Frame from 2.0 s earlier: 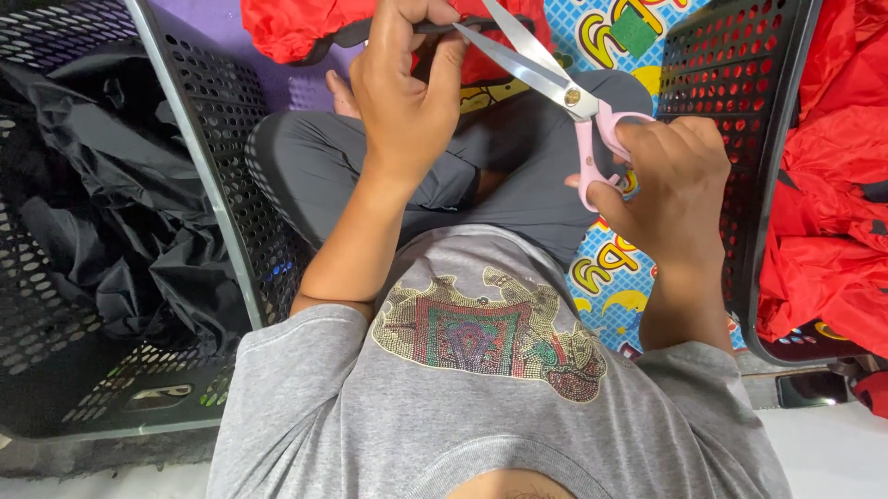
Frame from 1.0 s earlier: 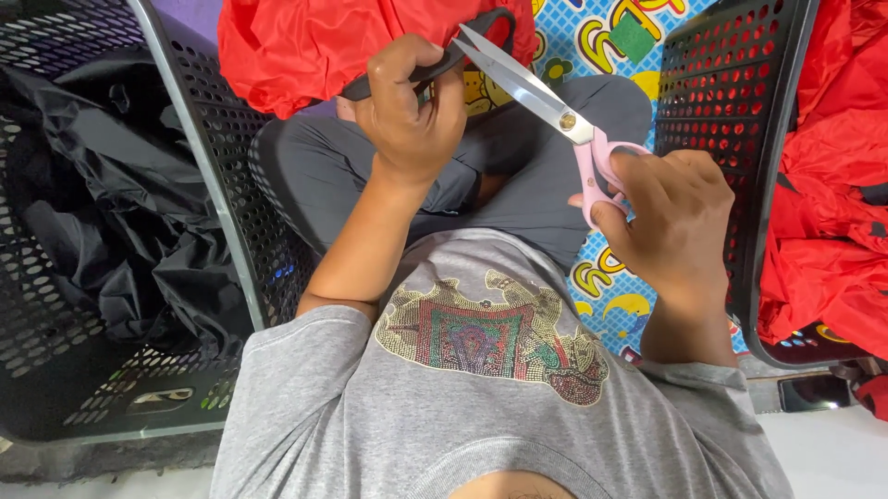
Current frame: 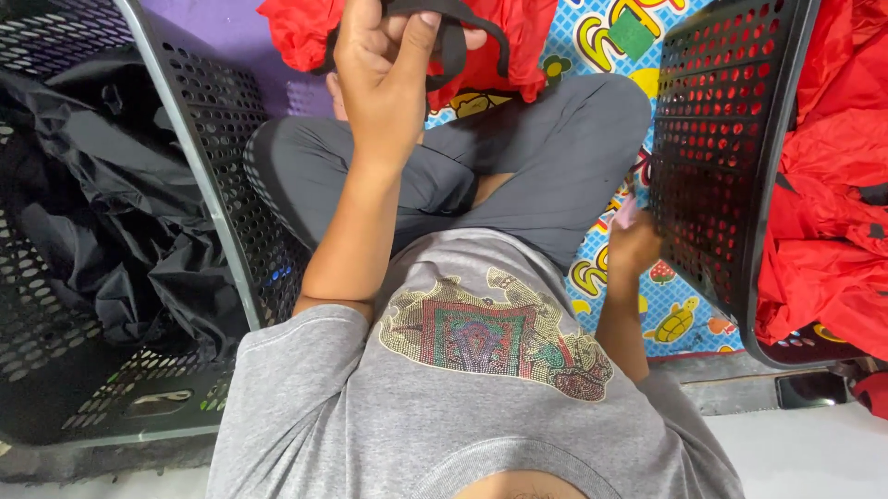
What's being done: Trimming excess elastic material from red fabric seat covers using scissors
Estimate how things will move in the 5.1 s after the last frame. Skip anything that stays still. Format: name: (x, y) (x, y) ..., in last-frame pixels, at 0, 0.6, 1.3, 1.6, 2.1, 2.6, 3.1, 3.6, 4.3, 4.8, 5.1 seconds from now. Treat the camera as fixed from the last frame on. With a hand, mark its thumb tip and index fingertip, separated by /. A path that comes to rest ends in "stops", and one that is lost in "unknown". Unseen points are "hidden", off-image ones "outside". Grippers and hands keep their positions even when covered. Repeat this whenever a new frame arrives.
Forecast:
pink-handled scissors: (627, 211) (590, 234) (590, 234) (590, 234) (590, 234) (590, 234) (590, 234) (593, 237) (548, 135) stops
red seat cover with black elastic trim: (458, 35) (423, 15) (437, 10) (435, 9) (442, 12) (455, 12) (438, 5) (430, 1) outside stops
left hand: (433, 17)/outside (452, 40)/(444, 14) (475, 61)/(463, 62) (485, 61)/(485, 50) (490, 63)/(493, 50) (486, 62)/(482, 55) (473, 50)/(472, 39) (471, 49)/(468, 37) (478, 64)/(479, 46) (481, 75)/(480, 53) (481, 78)/(484, 53)
right hand: (618, 218)/(634, 219) (622, 144)/(632, 140) (581, 28)/(555, 38) (505, 63)/(509, 49) (532, 47)/(534, 40) (681, 59)/(670, 49) (576, 249)/(595, 245) (587, 250)/(590, 242) (526, 216)/(558, 163) (537, 206)/(554, 163) (548, 205)/(559, 163)

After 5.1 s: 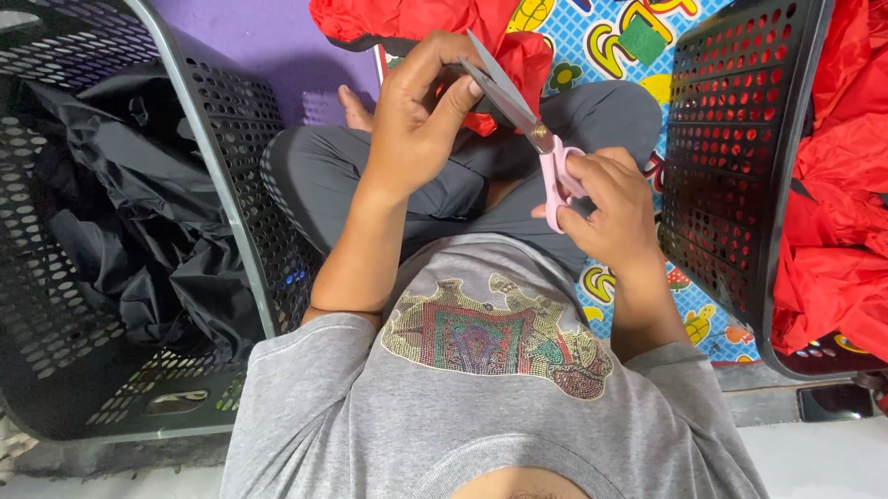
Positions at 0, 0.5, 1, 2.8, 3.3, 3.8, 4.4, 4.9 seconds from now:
pink-handled scissors: (542, 137) (550, 138) (718, 116) (606, 244) (606, 244) hidden hidden hidden
red seat cover with black elastic trim: (437, 15) (437, 14) (449, 32) (529, 42) (526, 41) (505, 51) (480, 50) (489, 37)
left hand: (481, 88)/(483, 64) (483, 86)/(486, 70) (452, 67)/(435, 30) (434, 77)/(324, 20) (424, 76)/(303, 43) (366, 41)/(343, 12) (390, 48)/outside (439, 43)/outside
right hand: (553, 211)/(563, 169) (541, 217)/(568, 168) (679, 175)/(686, 166) unknown

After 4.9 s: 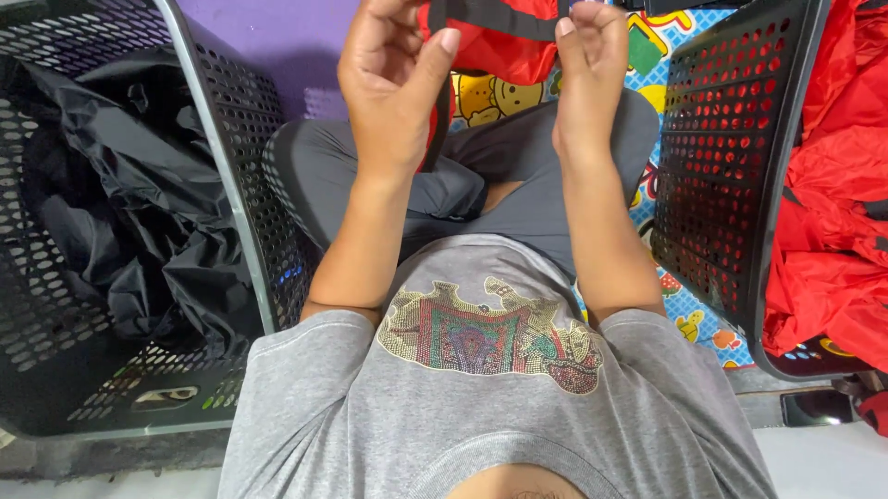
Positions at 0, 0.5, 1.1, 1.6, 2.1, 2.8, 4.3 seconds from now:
red seat cover with black elastic trim: (499, 39) (464, 38) (482, 51) (471, 38) (464, 38) (503, 51) (503, 54)
left hand: (451, 43)/outside (474, 65)/(450, 12) (482, 66)/(455, 7) (483, 66)/(458, 12) (476, 66)/(456, 20) (463, 63)/(442, 11) (474, 77)/(457, 28)
right hand: (566, 29)/(575, 13) (466, 35)/(477, 35) (502, 19)/(500, 23) (492, 45)/(498, 35) (484, 44)/(492, 38) (614, 225)/(635, 213) (582, 204)/(618, 184)

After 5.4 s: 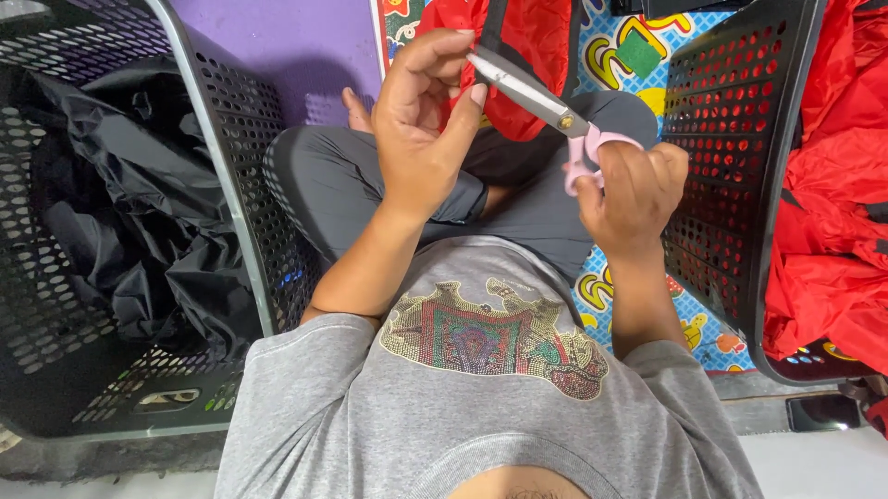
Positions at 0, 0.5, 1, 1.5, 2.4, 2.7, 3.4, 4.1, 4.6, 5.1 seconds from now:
pink-handled scissors: (569, 123) (568, 127) (712, 119) (611, 241) hidden hidden hidden hidden hidden hidden
red seat cover with black elastic trim: (516, 39) (520, 40) (510, 62) (532, 60) outside outside (473, 7) (474, 10) (457, 15) (457, 18)
left hand: (483, 93)/(464, 38) (484, 93)/(463, 35) (463, 73)/(431, 6) (417, 41)/outside (430, 53)/(453, 15) (413, 18)/(438, 16) (321, 40)/(355, 18) (299, 43)/outside (269, 44)/outside (322, 44)/outside
right hand: (582, 161)/(597, 150) (572, 171)/(598, 150) (657, 178)/(666, 167) (604, 256)/(618, 253) (531, 28)/outside (546, 47)/(558, 17) (616, 26)/(630, 13) (677, 41)/(678, 1) (653, 46)/outside (499, 91)/(480, 71)

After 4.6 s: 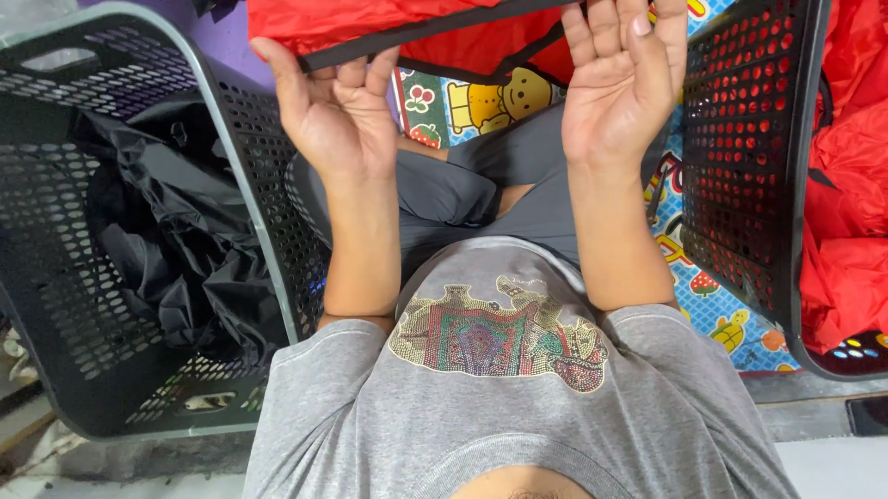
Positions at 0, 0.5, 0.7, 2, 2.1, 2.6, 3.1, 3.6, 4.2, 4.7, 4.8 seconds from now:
red seat cover with black elastic trim: (430, 17) (429, 19) (432, 20) (450, 8) (443, 7) (457, 7) (473, 12) (482, 7) (510, 12) (494, 1) (487, 4)
left hand: (256, 61)/(306, 12) (302, 57)/(354, 6) (321, 61)/(379, 10) (324, 56)/(350, 23) (322, 52)/(348, 15) (327, 57)/(361, 33) (360, 50)/(406, 33) (334, 45)/(384, 33) (354, 39)/(425, 43) (384, 34)/(447, 42) (428, 41)/(451, 41)
right hand: (634, 27)/outside (479, 87)/(460, 69) (492, 77)/(434, 50) (599, 14)/(568, 27) outside (565, 23)/(535, 24) (532, 37)/(509, 33) (672, 8)/(632, 5) (687, 6)/outside (581, 35)/(564, 32) (529, 45)/(518, 34)

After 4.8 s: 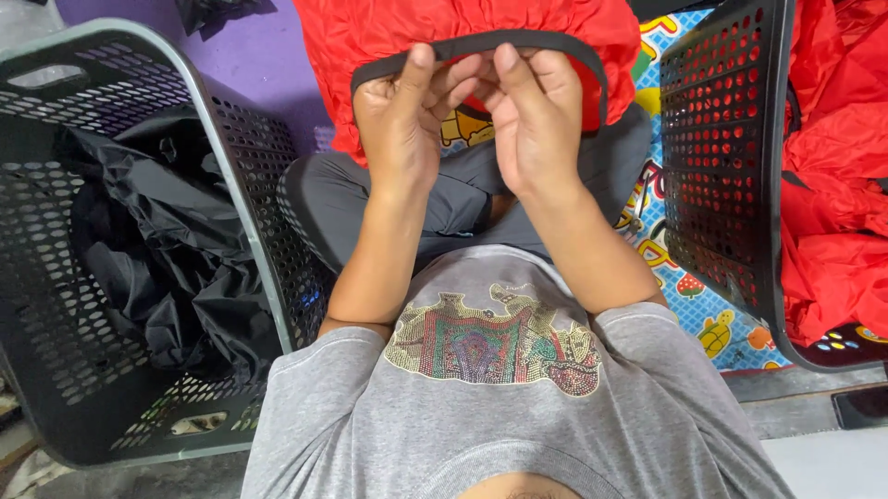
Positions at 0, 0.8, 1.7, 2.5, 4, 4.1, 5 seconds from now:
red seat cover with black elastic trim: (472, 19) (496, 14) (516, 10) (545, 26) (469, 30) (458, 32) (428, 49)
left hand: (416, 55)/(438, 54) (362, 55)/(391, 51) (351, 67)/(402, 53) (488, 58)/(493, 63) (331, 67)/(354, 57) (304, 72)/(328, 53) (269, 90)/(318, 44)
right hand: (514, 57)/(502, 47) (622, 21)/outside (633, 7)/(620, 2) (540, 44)/(533, 46) (579, 28)/(574, 33) (595, 25)/(588, 25) (498, 57)/(504, 30)

